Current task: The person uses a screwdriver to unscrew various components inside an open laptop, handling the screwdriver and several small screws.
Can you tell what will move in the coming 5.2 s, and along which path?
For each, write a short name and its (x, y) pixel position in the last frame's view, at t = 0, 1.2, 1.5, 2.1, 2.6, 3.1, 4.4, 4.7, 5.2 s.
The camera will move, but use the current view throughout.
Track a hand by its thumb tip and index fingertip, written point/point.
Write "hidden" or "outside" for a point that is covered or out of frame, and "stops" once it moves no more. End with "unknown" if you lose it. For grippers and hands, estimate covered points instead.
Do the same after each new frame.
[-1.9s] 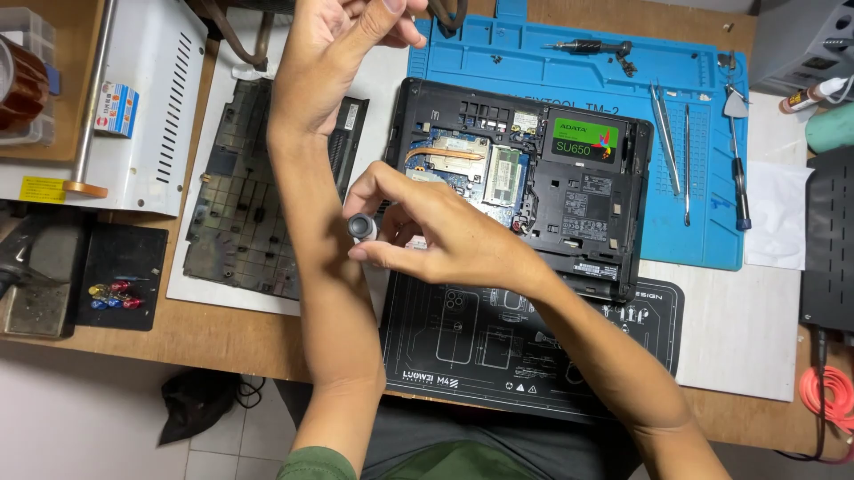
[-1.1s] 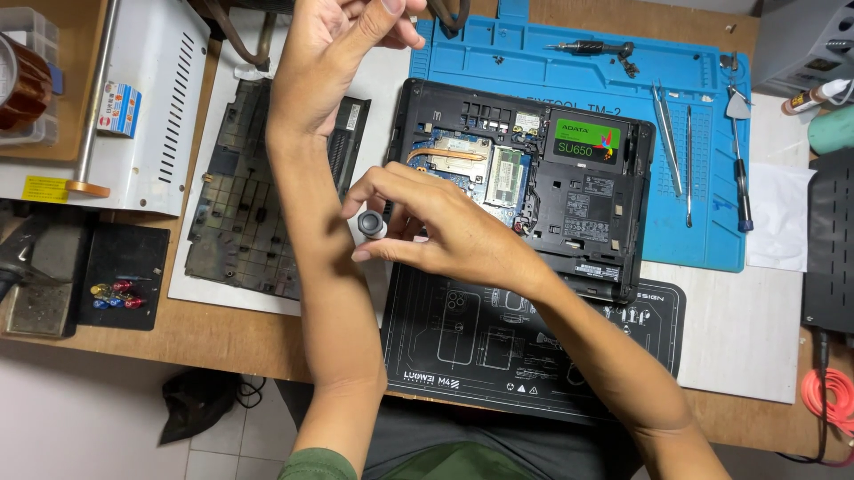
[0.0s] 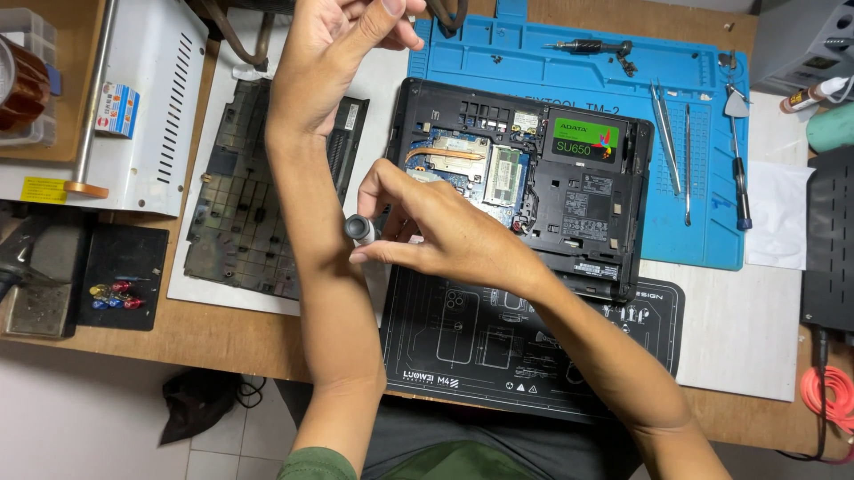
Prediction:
black and silver precision screwdriver: (362, 229) (358, 227) (361, 225) (360, 225) (359, 225) (360, 218) (354, 224) (456, 108) (538, 41)
left hand: outside/(410, 5) (402, 2)/(408, 6) (402, 0)/(408, 3) (402, 2)/(407, 1) (402, 1)/(409, 1) (401, 2)/(410, 1) outside/(425, 11) (425, 3)/(441, 15) (530, 71)/(524, 75)
right hand: (353, 264)/(369, 221) (364, 247)/(354, 231) (365, 247)/(354, 234) (364, 251)/(356, 223) (364, 244)/(363, 227) (363, 240)/(357, 236) (344, 256)/(352, 228) (422, 133)/(424, 109) (520, 57)/(535, 28)

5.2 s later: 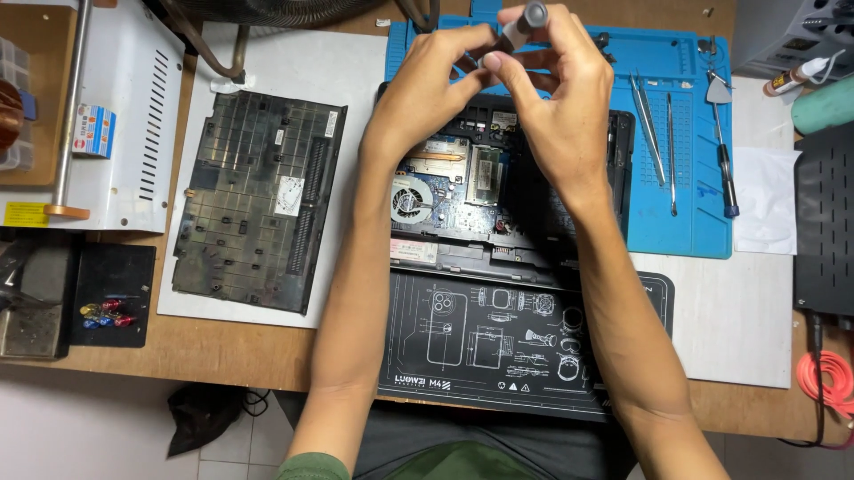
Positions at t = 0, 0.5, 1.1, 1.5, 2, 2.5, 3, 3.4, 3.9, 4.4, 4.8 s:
black and silver precision screwdriver: (508, 37) (449, 27) (444, 24) (441, 25) (467, 27) (459, 29) (467, 30) stops
left hand: (504, 67)/(498, 71) (458, 65)/(465, 58) (455, 69)/(464, 63) (452, 66)/(458, 59) (466, 70)/(467, 64) (470, 72)/(464, 55) (475, 61)/(478, 51) (477, 60)/(485, 38) (491, 64)/(462, 45) (472, 55)/(475, 57) (499, 55)/(456, 47)
right hand: (490, 54)/(501, 24) (496, 52)/(517, 12) (491, 58)/(506, 20) (497, 55)/(510, 15) (486, 74)/outside (476, 81)/(478, 2) (484, 80)/outside (484, 85)/(480, 0) (477, 88)/(476, 6) stops

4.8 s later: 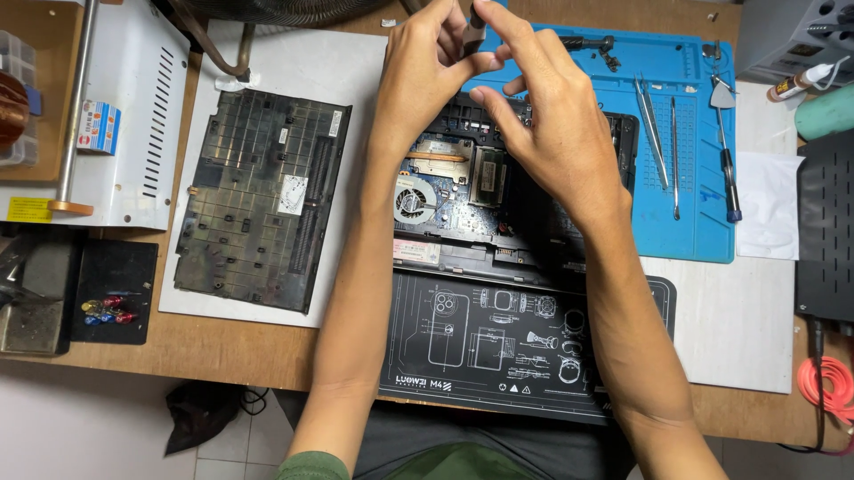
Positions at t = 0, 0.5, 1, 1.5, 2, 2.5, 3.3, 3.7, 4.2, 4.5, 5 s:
left hand: (505, 56)/(462, 47) (490, 67)/(476, 48) (484, 56)/(485, 52) (487, 67)/(483, 49) (492, 69)/(464, 57) (477, 68)/(470, 58) (478, 69)/(471, 62) (473, 65)/(483, 58) (483, 65)/(482, 58) (475, 66)/(480, 60) (479, 69)/(475, 57)

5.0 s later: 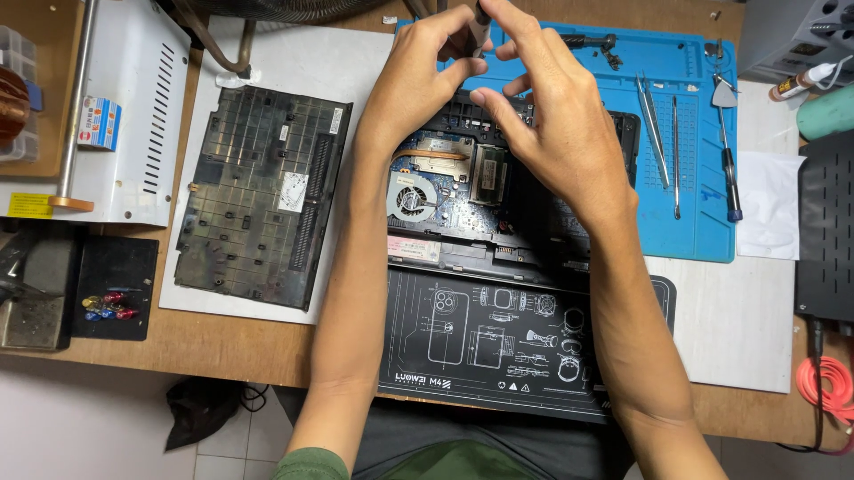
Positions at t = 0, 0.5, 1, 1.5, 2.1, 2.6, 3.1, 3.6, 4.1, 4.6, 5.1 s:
black and silver precision screwdriver: (478, 32) (518, 37) (550, 40) (559, 34) (574, 30) (587, 35) (581, 60) (674, 100) (729, 250) (714, 253) (694, 267)
left hand: (483, 67)/(478, 55) (508, 82)/(516, 80) (495, 103)/(497, 85) (501, 92)/(498, 98) (502, 79)/(503, 89) (520, 86)/(518, 90) (553, 110)/(558, 88) (628, 151)/(634, 141) (685, 286)/(678, 269) (666, 285)/(661, 268) (648, 285)/(670, 270)
right hand: (479, 91)/(487, 0) (510, 54)/(519, 28) (559, 24)/(575, 17) (589, 3)/(607, 12) (615, 3)/outside (627, 2)/(656, 11) (583, 52)/(608, 38) (671, 94)/(715, 77) (721, 253)/(808, 245) (695, 260)/(771, 251) (671, 272)/(755, 270)

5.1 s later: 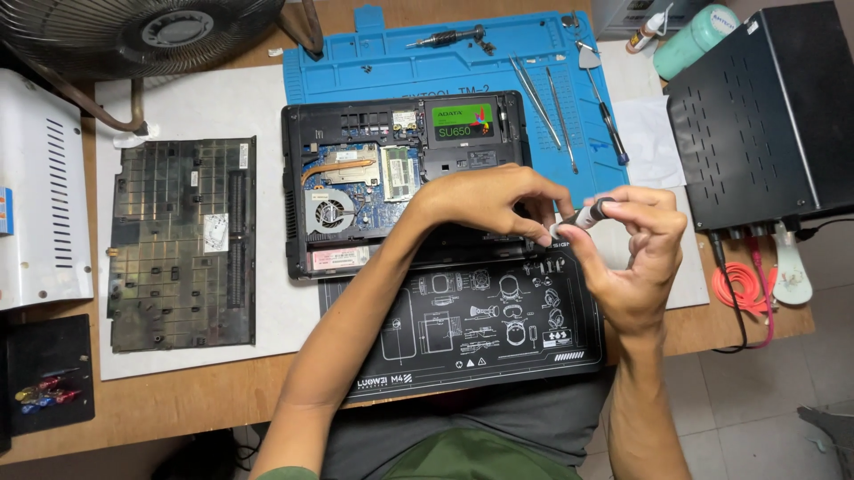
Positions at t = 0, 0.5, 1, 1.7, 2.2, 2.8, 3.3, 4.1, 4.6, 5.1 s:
black and silver precision screwdriver: (580, 220) (587, 223) (587, 223) (597, 222) (596, 228) (594, 218) (583, 210) (453, 16) (402, 18) (404, 31)
left hand: (552, 245)/(569, 228) (550, 246)/(567, 231) (547, 246)/(570, 230) (546, 251)/(572, 231) (545, 252)/(575, 233) (544, 251)/(573, 228) (536, 235)/(565, 209) (409, 96)/(420, 77) (364, 97)/(362, 78) (350, 105)/(349, 87)
right hand: (562, 229)/(619, 210) (570, 228)/(634, 216) (579, 230)/(632, 216) (594, 233)/(638, 220) (581, 232)/(644, 222) (584, 225)/(639, 210) (571, 219)/(589, 194) (448, 16)/outside (401, 21)/outside (405, 32)/(405, 6)

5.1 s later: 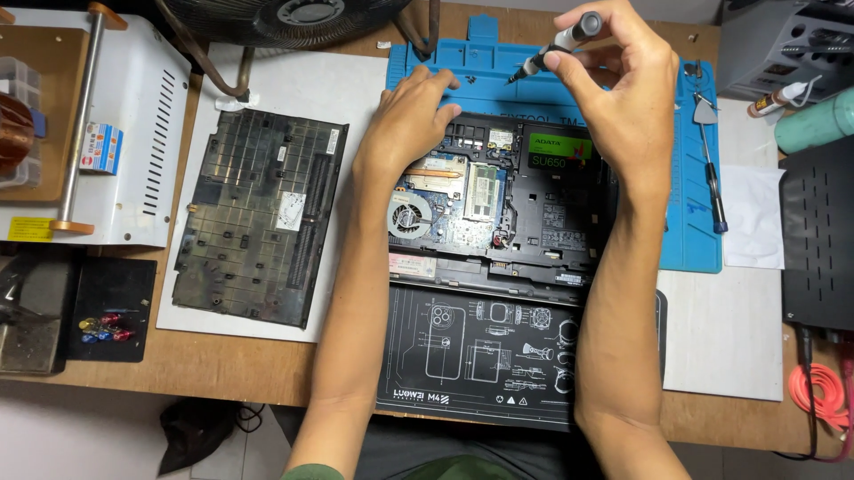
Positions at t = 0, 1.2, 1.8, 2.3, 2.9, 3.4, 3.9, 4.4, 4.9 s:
black and silver precision screwdriver: (550, 53) (520, 72) (542, 60) (557, 51) (572, 43) (556, 47) (674, 68) (687, 84) (704, 89)
small black screw: (470, 79) (470, 79) (483, 79) (489, 84) (498, 72) (493, 84) (614, 111) (627, 133) (637, 133)
left hand: (453, 108)/(455, 90) (486, 104)/(463, 81) (479, 108)/(457, 83) (498, 97)/(494, 74) (490, 77)/(501, 81) (489, 93)/(498, 92) (474, 79)/(483, 69) stops
right hand: (549, 54)/(560, 29) (519, 84)/(521, 66) (542, 70)/(551, 45) (568, 47)/(589, 22) (588, 38)/(617, 23) (582, 30)/(619, 29) (692, 39)/(724, 44) (690, 71)/(713, 56) (714, 65)/(752, 72)

